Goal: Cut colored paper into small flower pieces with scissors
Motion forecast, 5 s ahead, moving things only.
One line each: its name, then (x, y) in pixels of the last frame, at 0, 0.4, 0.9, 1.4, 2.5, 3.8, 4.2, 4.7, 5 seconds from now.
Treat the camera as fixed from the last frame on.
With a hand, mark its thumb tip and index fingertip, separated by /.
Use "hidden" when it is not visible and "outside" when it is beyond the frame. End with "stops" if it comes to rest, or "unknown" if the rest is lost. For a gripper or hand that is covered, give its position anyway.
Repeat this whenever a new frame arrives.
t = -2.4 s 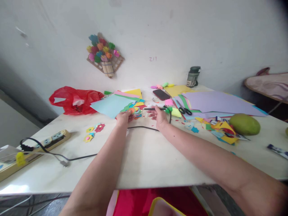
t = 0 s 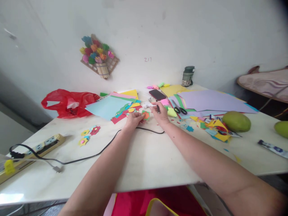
black pen: (158, 108) (153, 109) (152, 112) (150, 115) (151, 115) (154, 108) (166, 106) (168, 106) (169, 107)
left hand: (147, 114)/(144, 119) (147, 115)/(144, 119) (147, 118)/(143, 119) (144, 122)/(144, 122) (137, 119)/(136, 116) (130, 114)/(134, 113) (134, 115)/(138, 113) (142, 116)/(146, 117) (141, 122)/(146, 121)
right hand: (150, 107)/(152, 105) (148, 113)/(147, 109) (148, 115)/(147, 112) (149, 119)/(144, 115) (149, 117)/(145, 115) (148, 105)/(146, 104) (155, 105)/(156, 106) (159, 104)/(159, 108) (158, 107)/(158, 107)

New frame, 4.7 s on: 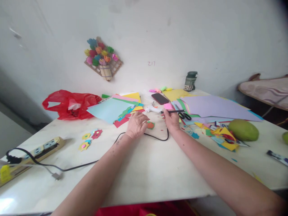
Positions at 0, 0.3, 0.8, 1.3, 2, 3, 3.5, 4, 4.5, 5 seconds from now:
black pen: (173, 112) (173, 112) (172, 111) (168, 112) (165, 113) (161, 113) stops
left hand: (146, 121)/(150, 122) (145, 127)/(150, 126) (149, 130)/(153, 127) (151, 130)/(153, 128) (154, 132)/(154, 127) stops
right hand: (164, 109)/(163, 113) (162, 111)/(162, 112) (161, 112)/(161, 114) (158, 113)/(158, 115) (155, 116)/(155, 116) (153, 117)/(152, 118) stops

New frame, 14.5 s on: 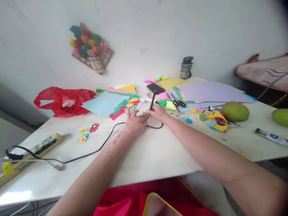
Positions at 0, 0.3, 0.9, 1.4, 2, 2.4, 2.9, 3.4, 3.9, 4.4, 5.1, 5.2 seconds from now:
left hand: (144, 120)/(151, 117) (144, 120)/(151, 117) (144, 120)/(151, 117) (145, 120)/(151, 117) (144, 121)/(150, 117) (141, 121)/(145, 113) (141, 121)/(142, 110) (141, 121)/(144, 110) (141, 121)/(144, 110) (141, 121)/(145, 113) stops

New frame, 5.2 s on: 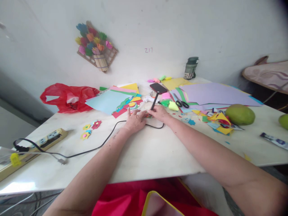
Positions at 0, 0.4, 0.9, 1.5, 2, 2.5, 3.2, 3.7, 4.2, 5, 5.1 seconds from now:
left hand: (143, 120)/(147, 112) (144, 120)/(147, 112) (143, 120)/(147, 112) (143, 120)/(148, 112) (144, 121)/(144, 109) (146, 120)/(143, 108) stops

